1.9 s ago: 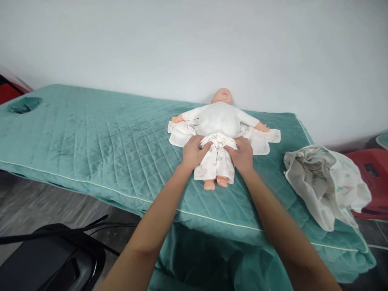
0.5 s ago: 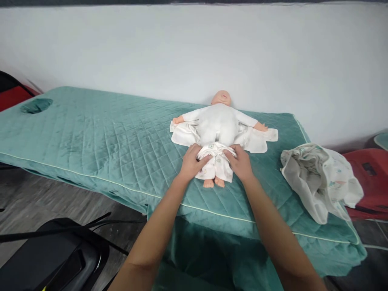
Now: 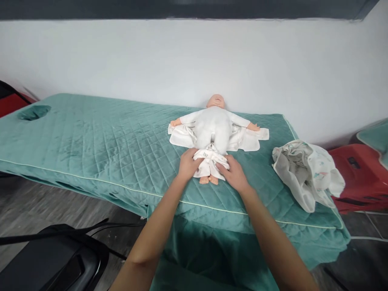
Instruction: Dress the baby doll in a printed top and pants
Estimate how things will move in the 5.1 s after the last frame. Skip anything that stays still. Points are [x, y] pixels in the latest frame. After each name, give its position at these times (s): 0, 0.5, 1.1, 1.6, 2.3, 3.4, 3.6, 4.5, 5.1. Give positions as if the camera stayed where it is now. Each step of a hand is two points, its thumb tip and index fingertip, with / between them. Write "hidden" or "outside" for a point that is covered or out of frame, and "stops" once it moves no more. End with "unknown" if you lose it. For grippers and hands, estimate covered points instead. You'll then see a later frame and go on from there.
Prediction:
white baby pants with small pastel animal print: [210, 163] [209, 165] [210, 166] [213, 187] [214, 194] [257, 224] [216, 170] [175, 160] [175, 160]
left hand: [201, 157]/[201, 157] [210, 180]/[202, 159] [210, 184]/[204, 160] [200, 194]/[207, 173] [184, 155]/[171, 153] unknown
right hand: [217, 164]/[220, 163] [216, 163]/[222, 160] [213, 186]/[216, 168] [221, 192]/[221, 183] [226, 159]/[231, 173] unknown

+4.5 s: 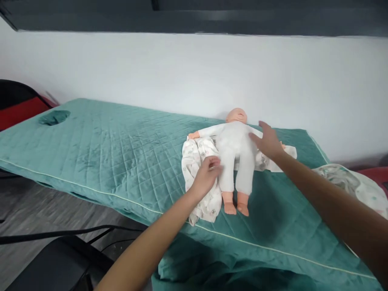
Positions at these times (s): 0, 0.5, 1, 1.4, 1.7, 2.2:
baby doll: [235, 145] [236, 141] [180, 130] [170, 130] stops
white baby pants with small pastel animal print: [200, 179] [200, 179] [200, 179] [200, 179] [200, 179] [219, 171]
white baby top with faint print: [270, 161] [270, 161] [270, 161] [270, 161] [270, 161] [251, 161]
left hand: [220, 166]/[219, 161] [228, 134]/[230, 136] [170, 125]/[174, 132] [155, 128]/[157, 136] [168, 144]/[172, 139] [228, 179]/[229, 168]
right hand: [250, 134]/[257, 122] [233, 115]/[238, 115] [185, 110]/[186, 108] [180, 109]/[187, 111] [221, 122]/[223, 131] [232, 149]/[228, 144]

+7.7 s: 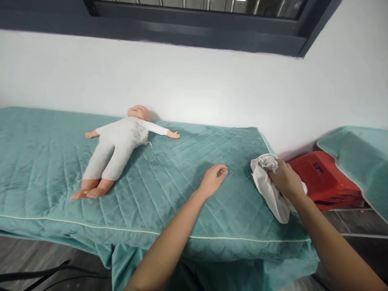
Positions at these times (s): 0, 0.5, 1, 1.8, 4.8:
white baby top with teal print: [274, 190] [215, 171] [209, 183] [211, 187] [210, 180]
left hand: [230, 172]/[231, 171] [195, 158]/[193, 155] [193, 159]/[194, 158] [210, 170]/[209, 165] [211, 158]/[206, 158]
right hand: [268, 169]/[274, 160] [217, 146]/[214, 140] [206, 167]/[204, 162] [208, 164]/[208, 155] [240, 157]/[246, 141]

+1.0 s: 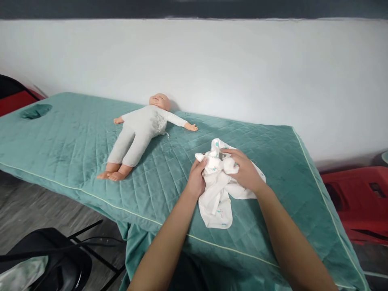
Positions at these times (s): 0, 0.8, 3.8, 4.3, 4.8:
white baby top with teal print: [223, 188] [225, 192] [227, 189] [222, 186] [216, 180]
white baby pants with teal print: hidden hidden [338, 202] [330, 204] [322, 206]
left hand: [208, 158]/[209, 156] [226, 173]/[226, 167] [232, 165]/[225, 163] [221, 154]/[226, 142] [215, 149]/[212, 141]
right hand: [222, 168]/[221, 162] [224, 166]/[225, 155] [267, 163]/[277, 145] unknown

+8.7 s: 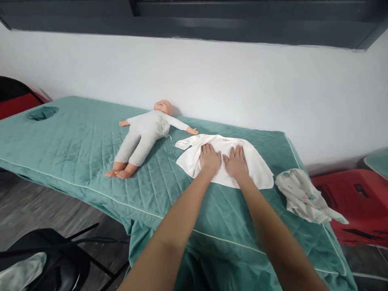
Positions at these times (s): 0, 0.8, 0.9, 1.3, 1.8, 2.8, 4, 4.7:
left hand: [219, 152]/[209, 144] [211, 199]/[209, 181] [197, 192]/[195, 176] [182, 149]/[177, 141] [172, 142]/[177, 141] [174, 141]/[176, 138] [172, 140]/[176, 138] [177, 152]/[180, 149]
right hand: [225, 156]/[234, 148] [225, 202]/[231, 186] [224, 212]/[230, 194] [236, 167]/[238, 155] [262, 165]/[264, 168] [276, 145]/[276, 143] [205, 145]/[209, 138] [216, 152]/[225, 145]

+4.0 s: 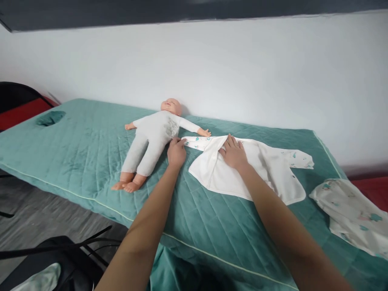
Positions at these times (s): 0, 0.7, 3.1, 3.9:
baby doll: [156, 130] [156, 130] [250, 160] [254, 163]
white baby top with teal print: [246, 168] [239, 166] [239, 166] [217, 170]
left hand: [182, 144]/[186, 140] [189, 158]/[193, 154] [224, 150]/[226, 153] [210, 144]/[210, 145]
right hand: [220, 148]/[224, 140] [233, 157]/[243, 148] [259, 123]/[271, 115] [221, 138]/[222, 133]

